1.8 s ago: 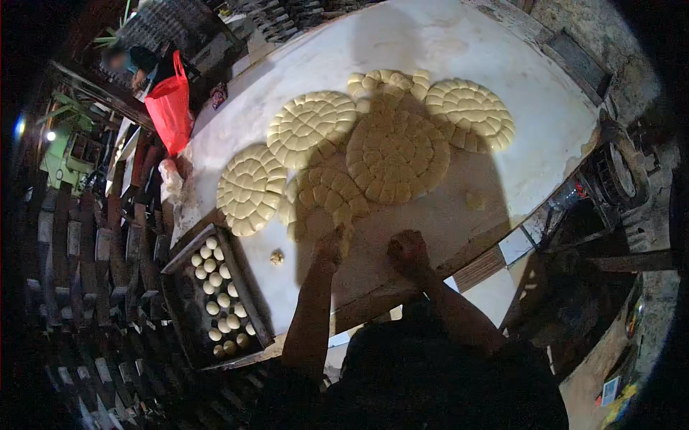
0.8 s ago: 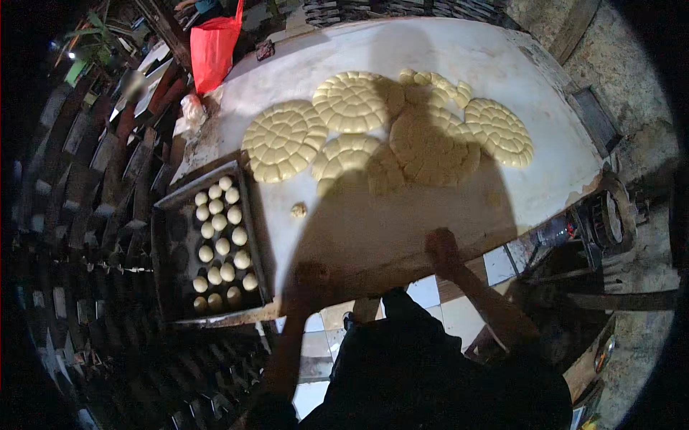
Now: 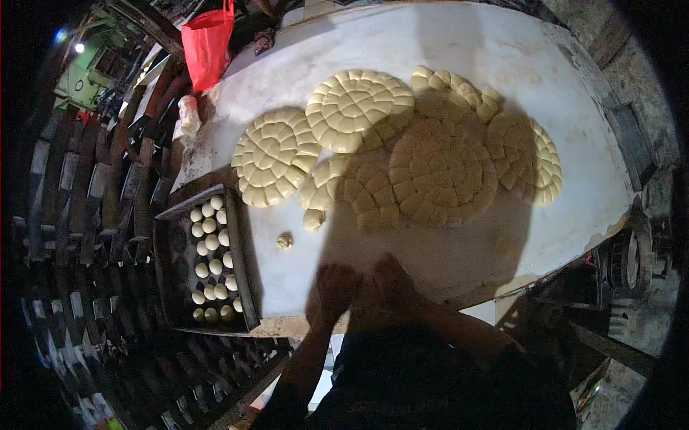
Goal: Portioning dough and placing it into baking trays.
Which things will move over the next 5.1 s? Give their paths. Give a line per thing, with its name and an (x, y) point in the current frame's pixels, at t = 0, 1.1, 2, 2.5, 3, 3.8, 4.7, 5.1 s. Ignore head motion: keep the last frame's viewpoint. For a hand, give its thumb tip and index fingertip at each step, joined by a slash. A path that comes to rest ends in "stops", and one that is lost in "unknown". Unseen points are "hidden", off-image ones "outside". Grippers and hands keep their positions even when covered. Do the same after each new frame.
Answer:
dough piece: hidden hidden hidden hidden hidden hidden (317, 271) (302, 301)
left hand: (349, 280)/(343, 273) (302, 311)/(299, 295) (285, 263)/(290, 258) (316, 263)/(306, 254) (198, 280)/(193, 271) (321, 223)/(315, 209) (324, 282)/(320, 275) (315, 317)/(312, 295)
right hand: (386, 275)/(389, 267) (295, 295)/(306, 290) (379, 268)/(386, 251) (390, 248)/(396, 242) (279, 264)/(282, 249) (381, 263)/(386, 261) (382, 277)/(388, 271) (378, 286)/(384, 274)

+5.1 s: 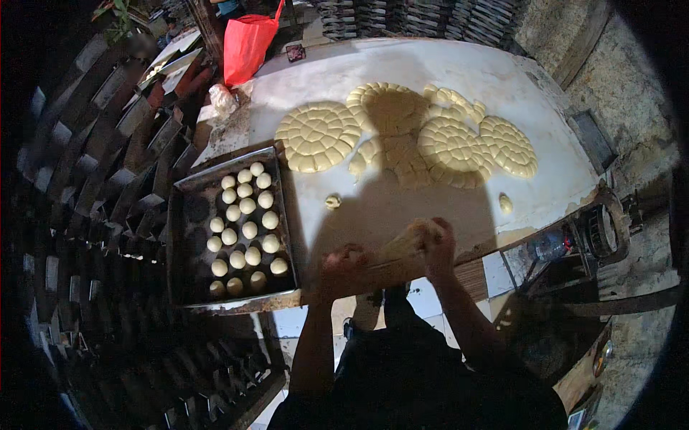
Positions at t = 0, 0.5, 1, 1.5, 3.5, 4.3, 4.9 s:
dough piece: (353, 256) hidden hidden hidden hidden (216, 214) (212, 211)
dough piece: (418, 235) hidden hidden hidden hidden (213, 194) (208, 195)
left hand: (366, 272)/(365, 248) (386, 220)/(372, 215) (378, 228)/(374, 223) (373, 227)/(369, 221) (320, 246)/(320, 241) (220, 220)/(211, 215) (390, 192)/(383, 192)
right hand: (431, 227)/(430, 222) (426, 223)/(431, 213) (411, 222)/(416, 210) (426, 216)/(430, 206) (421, 217)/(424, 215) (203, 203)/(197, 183) (439, 229)/(444, 227)

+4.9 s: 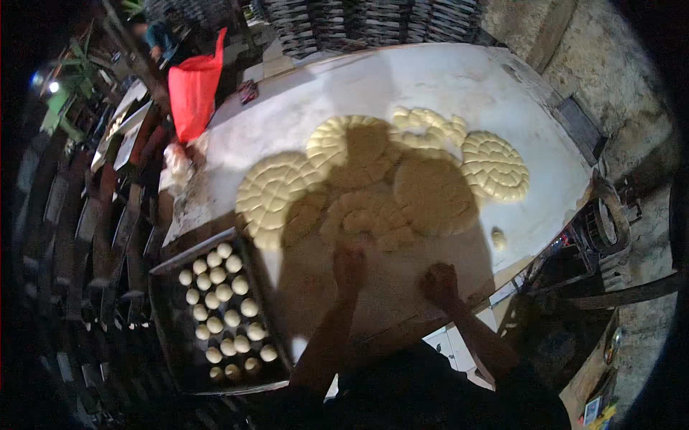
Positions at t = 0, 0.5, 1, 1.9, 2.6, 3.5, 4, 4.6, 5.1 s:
dough piece: hidden (316, 224) (289, 334) hidden hidden (181, 381) (187, 387) stops
dough piece: hidden hidden (370, 301) hidden hidden (234, 362) (197, 378) stops
dough piece: hidden hidden hidden hidden hidden hidden hidden (348, 229) (328, 347)
left hand: (355, 252)/(348, 250) (331, 216)/(324, 217) (312, 328)/(304, 321) (348, 310)/(335, 300) (350, 323)/(346, 317) (195, 381)/(190, 375) (225, 367)/(205, 351) (371, 250)/(344, 235) (332, 346)/(326, 334)
right hand: (416, 279)/(421, 276) (413, 273)/(419, 268) (379, 308)/(378, 299) (405, 290)/(402, 266) (408, 305)/(402, 291) (231, 381)/(224, 366) (280, 322)/(281, 316) (401, 284)/(405, 282) (358, 323)/(360, 310)

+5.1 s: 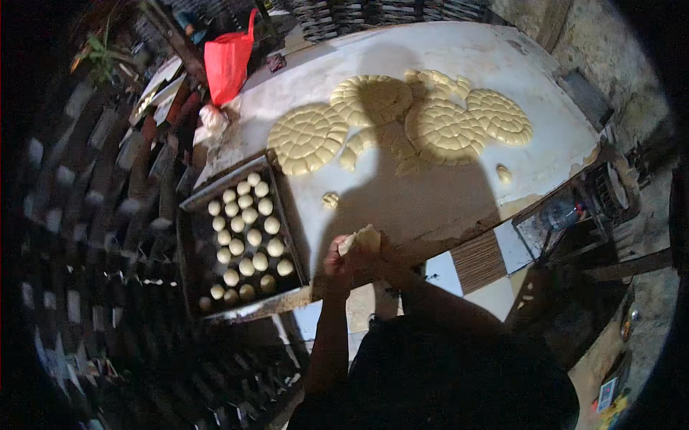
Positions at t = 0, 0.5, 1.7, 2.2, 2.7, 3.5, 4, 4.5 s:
dough piece: (348, 245) hidden hidden hidden (202, 287) stops
dough piece: (368, 238) hidden hidden (392, 222) hidden hidden hidden (447, 214)
left hand: (352, 249)/(347, 239) (343, 253)/(338, 250) (365, 220)/(362, 213) (230, 280)/(227, 271) (278, 263)/(271, 250) (350, 218)/(323, 206) (365, 270)/(345, 253) (234, 295)/(229, 288)
right hand: (378, 243)/(381, 231) (444, 222)/(446, 213) (416, 192)/(420, 187) (388, 211)/(388, 217) (287, 241)/(285, 235) (425, 230)/(425, 219) (424, 202)/(426, 194) (443, 182)/(436, 182)

